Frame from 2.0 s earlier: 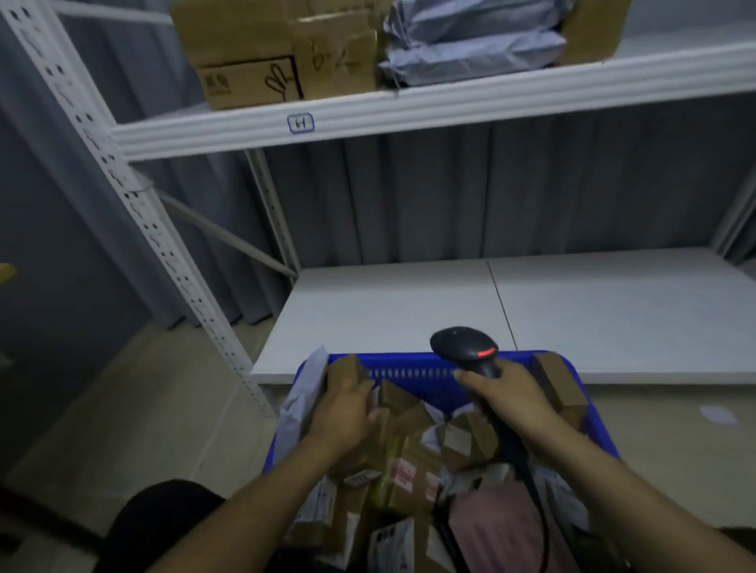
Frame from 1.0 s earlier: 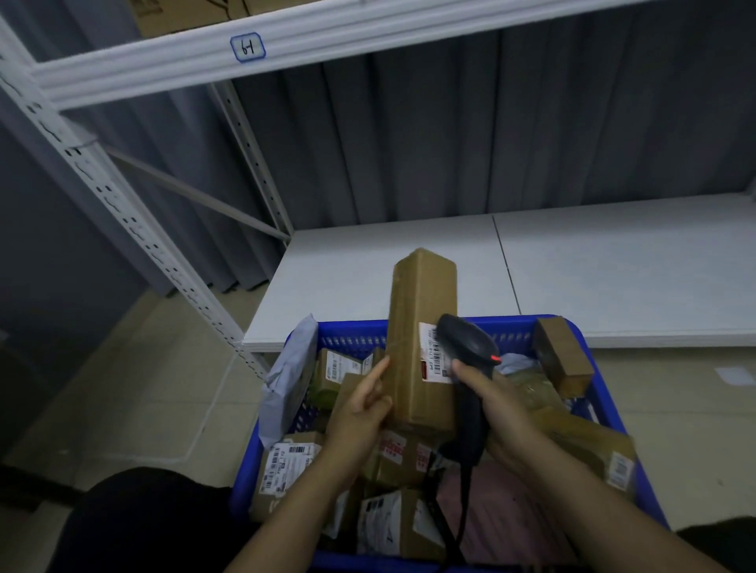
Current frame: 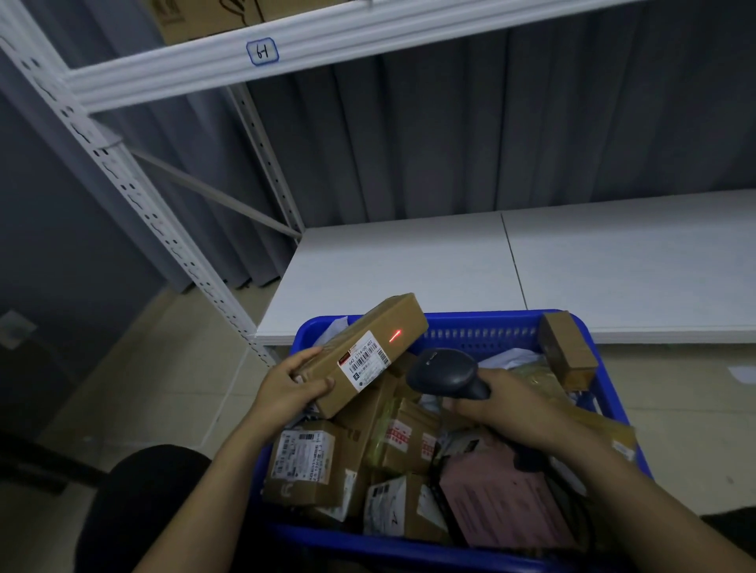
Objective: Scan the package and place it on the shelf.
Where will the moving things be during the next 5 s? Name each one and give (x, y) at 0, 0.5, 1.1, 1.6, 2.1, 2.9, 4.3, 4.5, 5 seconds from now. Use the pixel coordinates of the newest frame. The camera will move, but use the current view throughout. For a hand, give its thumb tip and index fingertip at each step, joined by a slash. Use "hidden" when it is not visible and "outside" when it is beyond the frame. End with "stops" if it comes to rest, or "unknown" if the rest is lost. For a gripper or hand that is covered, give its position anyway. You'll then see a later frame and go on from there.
black barcode scanner: (463, 385) (464, 386) (607, 305) outside outside outside (729, 368) (720, 379) (706, 395)
long narrow cardboard box: (364, 354) (369, 353) (511, 271) outside outside outside outside stops
cardboard box with blue-marked label: (602, 432) (602, 432) (602, 432) (602, 432) (602, 432) (602, 432) (602, 432) (598, 451) (590, 407)
left hand: (332, 379)/(321, 343) (336, 378)/(323, 341) (452, 294)/(444, 247) outside outside outside (582, 407)/(583, 378) (598, 461)/(600, 411) (608, 397)/(588, 347)
right hand: (446, 400)/(454, 398) (449, 400)/(460, 401) (572, 300)/(570, 300) outside outside outside (690, 362)/(694, 380) (684, 377)/(692, 393) (674, 392)/(676, 402)

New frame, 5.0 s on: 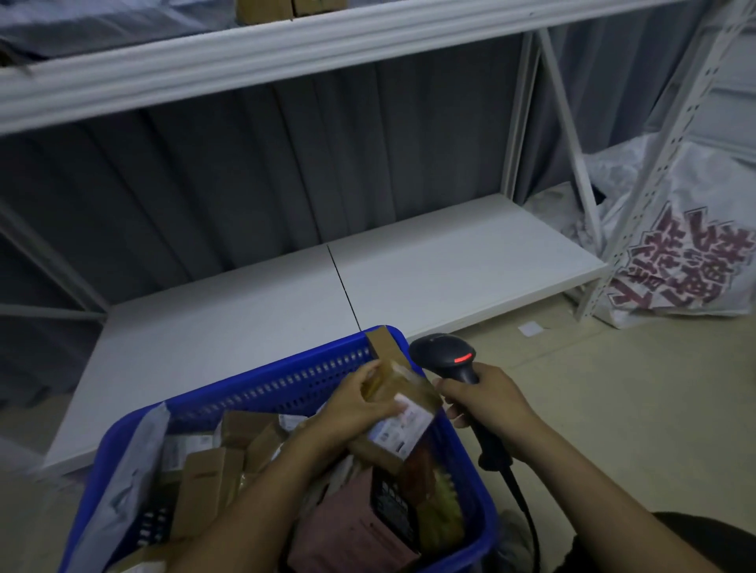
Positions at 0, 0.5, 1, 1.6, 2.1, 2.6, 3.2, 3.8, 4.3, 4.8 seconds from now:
black barcode scanner: (458, 377) (419, 375) (361, 423) (349, 426) (423, 276) outside outside (444, 114) (453, 326) (430, 318)
cardboard box with blue-marked label: (395, 416) (344, 410) (200, 452) (238, 424) (284, 283) outside outside outside stops
left hand: (404, 402)/(387, 360) (335, 444)/(313, 375) (192, 461)/(192, 431) (213, 441)/(200, 409) (258, 306)/(240, 245) outside outside (332, 143)/(330, 98) (390, 368)/(380, 345) (391, 359)/(372, 344)
right hand: (437, 383)/(443, 390) (393, 370)/(388, 372) (343, 446)/(352, 447) (335, 449)/(348, 451) (391, 283)/(397, 302) outside outside (411, 125)/(421, 144) (435, 335)/(442, 345) (416, 326)/(425, 333)

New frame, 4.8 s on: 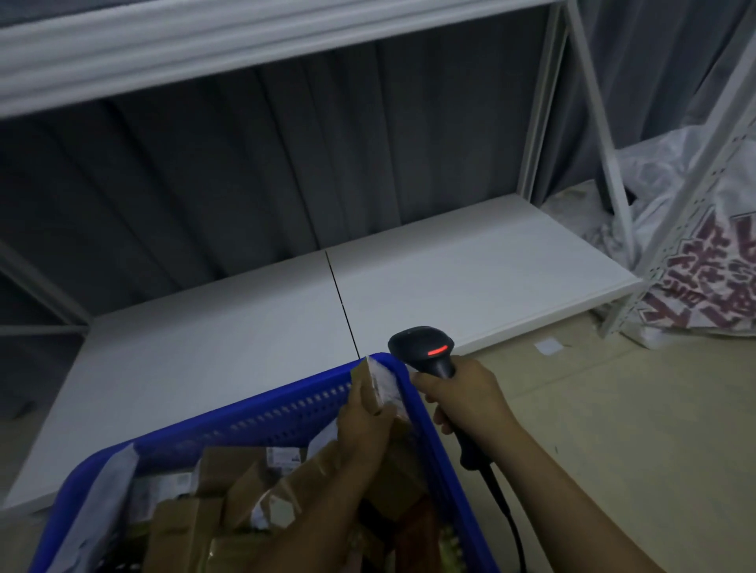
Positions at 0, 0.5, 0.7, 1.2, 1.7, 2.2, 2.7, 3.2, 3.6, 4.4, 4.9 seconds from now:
black barcode scanner: (435, 367) (364, 416) (330, 446) (312, 456) (330, 423) outside outside outside outside (203, 542) (201, 534)
small cardboard box with orange-taped end: (378, 392) (258, 426) (223, 452) (229, 457) (197, 440) outside hidden outside outside stops
gray plastic mailer: (98, 512) (98, 512) (98, 512) (98, 512) (98, 512) (98, 512) hidden hidden hidden (72, 530) (82, 510)
left hand: (389, 402)/(367, 381) (226, 432)/(218, 422) (177, 459)/(178, 443) (187, 461)/(188, 441) (139, 441)/(130, 417) outside unknown
right hand: (417, 378)/(428, 385) (349, 434)/(366, 438) (313, 469)/(331, 469) (299, 484)/(312, 494) (302, 442)/(319, 460) outside outside outside outside outside/(202, 571) (175, 553)/(194, 560)

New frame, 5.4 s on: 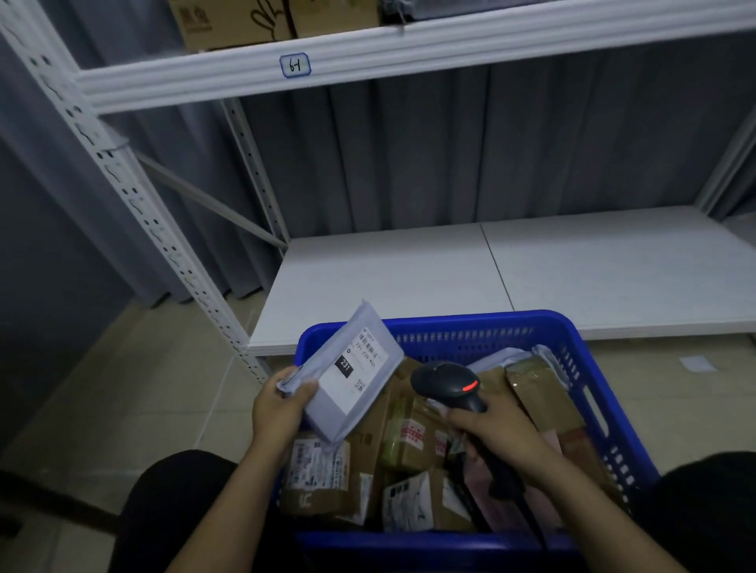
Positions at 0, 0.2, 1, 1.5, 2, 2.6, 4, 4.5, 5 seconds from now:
black barcode scanner: (462, 401) (467, 390) (419, 350) (453, 321) (558, 171) outside outside (698, 114) (584, 348)
gray plastic mailer: (346, 372) (344, 369) (310, 347) (334, 323) (447, 97) outside outside outside outside
left hand: (312, 384)/(300, 369) (306, 392)/(289, 373) (313, 399)/(298, 384) (323, 374)/(311, 354) (387, 167)/(372, 109) outside outside (534, 166)/(511, 136) (502, 395)/(488, 366)
right hand: (442, 413)/(455, 425) (444, 398)/(454, 414) (397, 356)/(408, 377) (424, 325)/(433, 341) (507, 181)/(511, 182) outside outside (651, 132)/(657, 149) (570, 357)/(589, 365)

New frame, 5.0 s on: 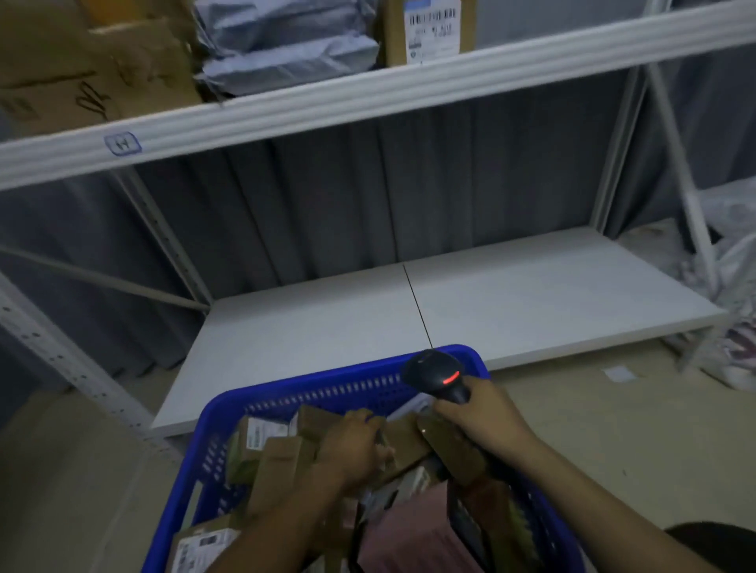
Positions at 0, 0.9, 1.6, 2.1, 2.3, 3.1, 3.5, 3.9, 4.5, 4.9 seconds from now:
black barcode scanner: (448, 390) (438, 386) (419, 379) (415, 392) (409, 391) (372, 428) (365, 419) (434, 351) (540, 117) outside
cardboard box with handwritten numbers on label: (398, 447) (360, 408) (350, 392) (355, 388) (346, 393) (285, 440) (289, 428) (336, 351) (420, 129) outside
left hand: (395, 449)/(385, 417) (342, 422)/(321, 390) (333, 422)/(294, 376) (327, 385)/(312, 363) (311, 393)/(300, 369) (258, 433)/(255, 406) (257, 418)/(255, 396) (276, 329)/(285, 325) (407, 29)/(370, 55) (504, 36)/outside
right hand: (436, 402)/(452, 409) (420, 393)/(424, 404) (398, 370)/(396, 383) (395, 387)/(394, 398) (388, 389)/(384, 397) (368, 446)/(380, 446) (361, 441)/(368, 439) (405, 360)/(405, 351) (487, 124)/(496, 105) outside

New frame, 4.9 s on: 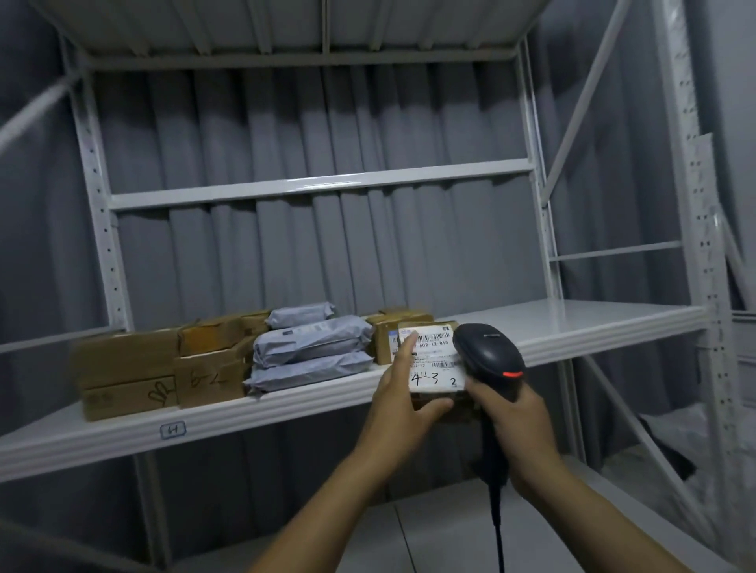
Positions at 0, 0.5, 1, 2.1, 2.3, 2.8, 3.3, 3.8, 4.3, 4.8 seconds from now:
black barcode scanner: (494, 380) (457, 312) (438, 310) (442, 340) (437, 414) outside outside outside outside outside
cardboard box with handwritten numbers on label: (435, 366) (384, 291) (360, 297) (371, 299) (371, 299) (371, 299) hidden hidden hidden hidden
left hand: (450, 401)/(418, 331) (393, 309)/(378, 274) (369, 299)/(356, 280) (373, 330)/(369, 317) (374, 423)/(369, 398) outside outside outside outside outside
right hand: (465, 381)/(470, 369) (434, 311)/(435, 312) (422, 312)/(423, 320) (427, 347)/(431, 354) (421, 426)/(430, 434) outside outside outside outside outside

